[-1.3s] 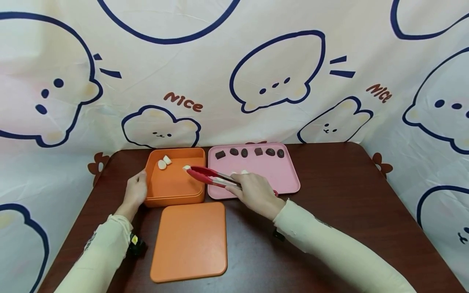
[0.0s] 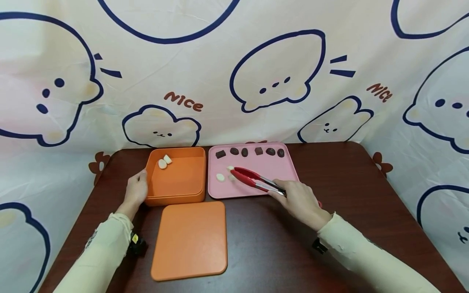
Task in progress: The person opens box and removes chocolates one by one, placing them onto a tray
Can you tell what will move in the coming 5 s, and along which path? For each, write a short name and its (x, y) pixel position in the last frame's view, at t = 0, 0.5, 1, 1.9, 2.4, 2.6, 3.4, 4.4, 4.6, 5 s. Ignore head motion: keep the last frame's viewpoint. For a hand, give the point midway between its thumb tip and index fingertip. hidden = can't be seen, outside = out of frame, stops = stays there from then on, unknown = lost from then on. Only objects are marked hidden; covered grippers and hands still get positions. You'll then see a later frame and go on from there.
red-tipped metal tongs: (260, 182) (271, 179) (281, 180) (282, 182) (281, 181) (280, 180) (258, 174) (229, 170) (225, 169) (215, 167)
white chocolate piece: (230, 168) (242, 164) (254, 165) (255, 171) stops
right hand: (264, 189) (275, 186) (287, 185) (288, 187) (288, 185) (287, 184) (264, 180) (235, 179) (231, 179) (220, 176)

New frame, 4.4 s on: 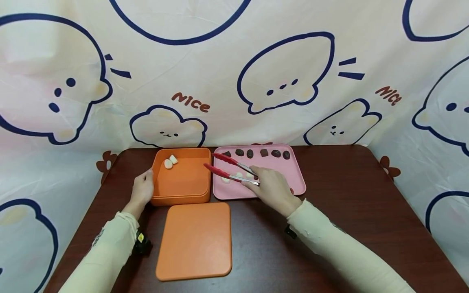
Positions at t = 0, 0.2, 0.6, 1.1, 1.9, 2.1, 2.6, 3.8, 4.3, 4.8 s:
red-tipped metal tongs: (235, 171) (231, 170) (221, 167) (208, 165) (197, 166) (197, 165) (193, 164) (197, 165) (205, 169) (217, 173)
white chocolate piece: (174, 160) (174, 160) (174, 160) (174, 160) (174, 160) (174, 160) (174, 160) (176, 157) (180, 161) (190, 163)
right hand: (241, 180) (237, 180) (226, 177) (213, 172) (200, 174) (198, 173) (193, 172) (204, 174) (211, 180) (226, 185)

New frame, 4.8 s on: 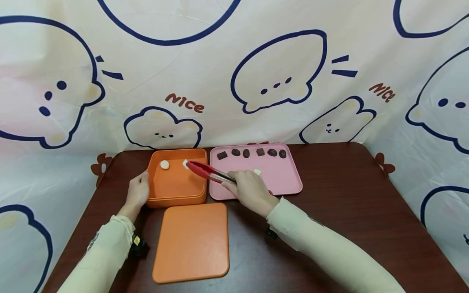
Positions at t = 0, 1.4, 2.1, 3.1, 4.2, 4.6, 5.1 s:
red-tipped metal tongs: (213, 173) (256, 183) (285, 184) (300, 184) (286, 176) (269, 173) (246, 172)
white chocolate piece: (185, 164) (227, 170) (258, 169) (272, 171) hidden hidden hidden
right hand: (221, 185) (260, 194) (290, 191) (305, 191) (289, 183) (272, 182) (250, 181)

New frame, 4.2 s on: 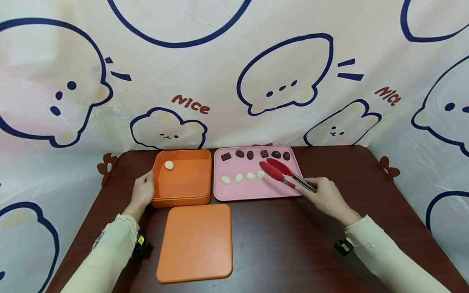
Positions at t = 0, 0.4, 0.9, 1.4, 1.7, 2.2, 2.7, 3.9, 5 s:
red-tipped metal tongs: (290, 177) (273, 175) (251, 174) (229, 172) (219, 171) (205, 170) (191, 173) (189, 172) (197, 172)
right hand: (293, 185) (277, 183) (255, 182) (234, 182) (224, 181) (210, 181) (196, 184) (188, 179) (204, 183)

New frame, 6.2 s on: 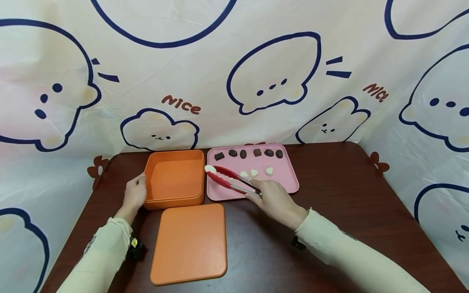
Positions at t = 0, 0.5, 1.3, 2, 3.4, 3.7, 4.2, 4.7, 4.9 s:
red-tipped metal tongs: (236, 181) (258, 185) (304, 186) (300, 186) (304, 184) (305, 183) (304, 180) (306, 179) (308, 177)
oval white chocolate piece: (210, 169) (233, 169) (279, 168) stops
right hand: (241, 189) (264, 195) (308, 195) (308, 196) (308, 195) (308, 193) (308, 191) (310, 188) (312, 186)

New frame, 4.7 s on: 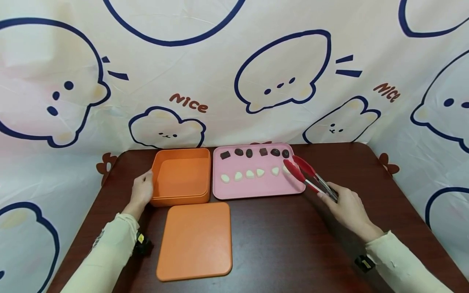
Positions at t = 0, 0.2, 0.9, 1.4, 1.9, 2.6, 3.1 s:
red-tipped metal tongs: (313, 179) (315, 178) (328, 176) (330, 178) (330, 178) (329, 180) (330, 182)
right hand: (317, 189) (319, 187) (329, 188) (331, 189) (332, 190) (330, 194) (330, 185)

